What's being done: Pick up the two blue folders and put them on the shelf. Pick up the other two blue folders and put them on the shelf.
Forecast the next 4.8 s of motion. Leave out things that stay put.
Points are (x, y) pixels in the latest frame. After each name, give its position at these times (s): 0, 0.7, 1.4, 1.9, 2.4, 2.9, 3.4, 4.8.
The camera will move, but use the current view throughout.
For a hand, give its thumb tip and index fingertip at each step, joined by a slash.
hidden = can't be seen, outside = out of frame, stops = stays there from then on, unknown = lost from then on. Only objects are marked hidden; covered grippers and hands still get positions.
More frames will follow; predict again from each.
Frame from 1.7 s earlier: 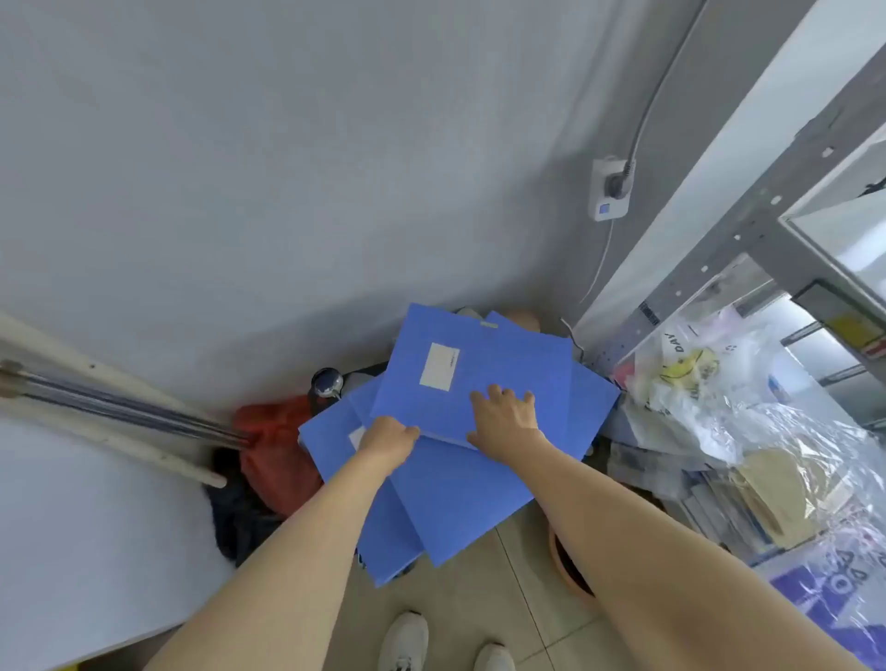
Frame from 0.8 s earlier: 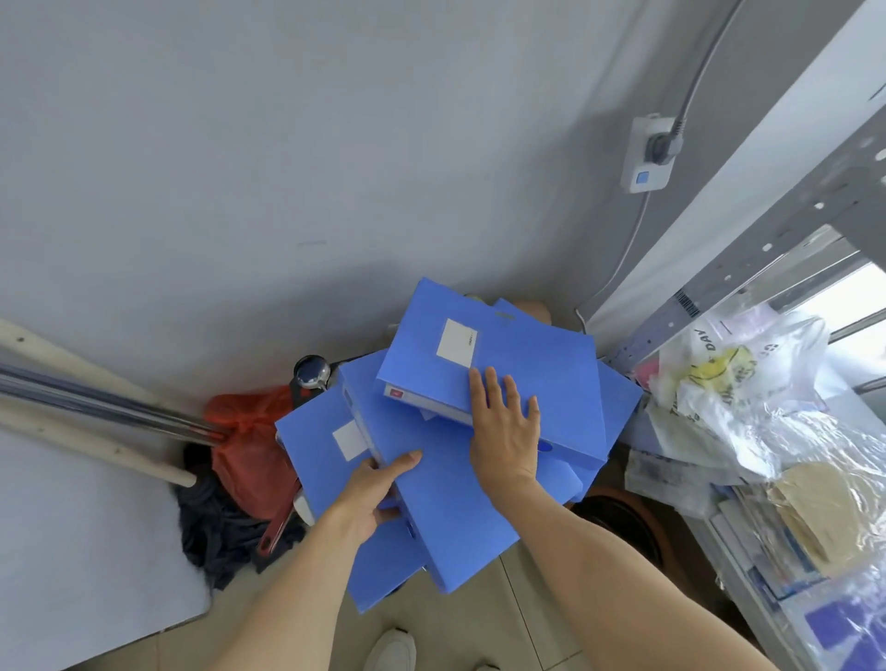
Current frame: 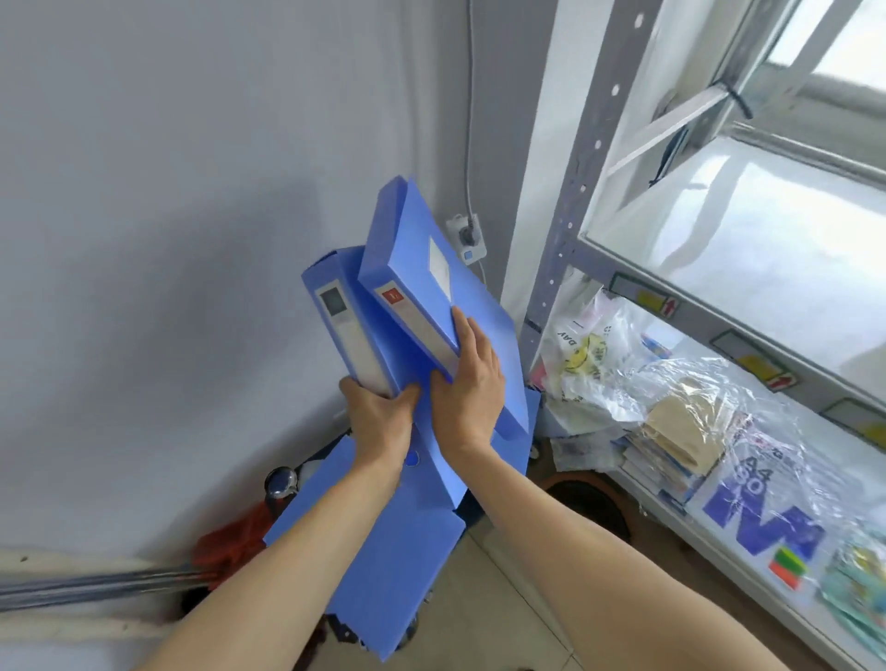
thin blue folder with red logo: (443, 302) (866, 152) outside (858, 90) (822, 104) (838, 115) (818, 112) hidden
thick blue folder with green logo: (371, 353) (706, 133) (782, 65) (773, 73) (749, 87) (771, 88) (757, 84) hidden
left hand: (415, 383)/(380, 377) (686, 271)/(648, 215) (766, 164)/(716, 128) (793, 141)/(736, 113) (751, 191)/(710, 138) (758, 197)/(719, 148) (756, 196)/(710, 134) (336, 547)/(319, 563)
right hand: (444, 375)/(459, 309) (719, 284)/(859, 230) (799, 178)/outside (779, 149)/(877, 105) (741, 178)/(833, 149) (750, 191)/(841, 164) (731, 201)/(824, 177) (456, 486)/(448, 435)

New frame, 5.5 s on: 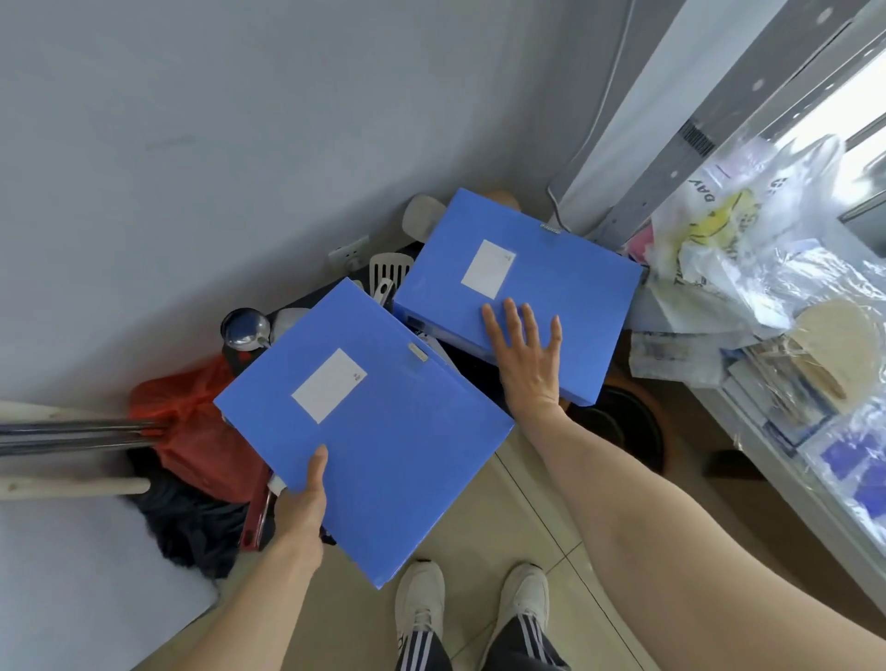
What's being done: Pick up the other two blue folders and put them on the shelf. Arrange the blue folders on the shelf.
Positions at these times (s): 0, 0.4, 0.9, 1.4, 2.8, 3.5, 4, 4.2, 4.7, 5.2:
thick blue folder with green logo: (364, 426) (354, 412) (403, 282) outside hidden outside outside hidden hidden hidden
thick blue folder with green logo: (521, 293) (519, 282) (547, 229) (882, 173) outside outside outside outside outside outside
left hand: (326, 445)/(330, 469) (329, 432)/(325, 441) (400, 318)/(336, 319) outside unknown
right hand: (520, 374)/(495, 308) (525, 353)/(512, 290) (560, 302)/(627, 213) unknown

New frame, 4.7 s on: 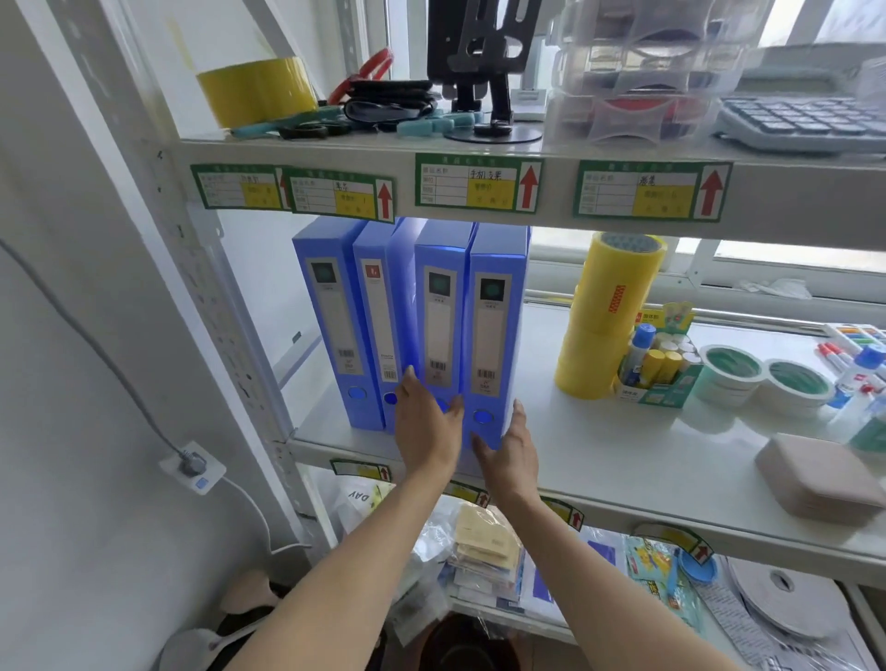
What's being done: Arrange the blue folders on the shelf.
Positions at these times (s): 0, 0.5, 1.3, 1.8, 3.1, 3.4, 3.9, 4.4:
thin blue folder with red logo: (385, 318) (385, 318) (385, 318) (392, 324) (406, 328) (408, 326) (408, 324) (401, 324)
thick blue folder with green logo: (338, 322) (338, 322) (341, 322) (352, 318) (368, 324) (370, 323) (367, 323) (353, 324)
left hand: (456, 391)/(404, 363) (461, 394)/(420, 372) (381, 408)/(366, 380) (389, 413)/(387, 373) (397, 400)/(390, 355) (405, 390)/(385, 354) (402, 391)/(381, 357) (396, 397)/(372, 356)
right hand: (475, 434)/(518, 398) (487, 437)/(508, 397) (472, 450)/(516, 405) (454, 429)/(501, 386) (459, 434)/(479, 389) (450, 423)/(484, 385) (454, 423)/(494, 387) (453, 426)/(511, 378)

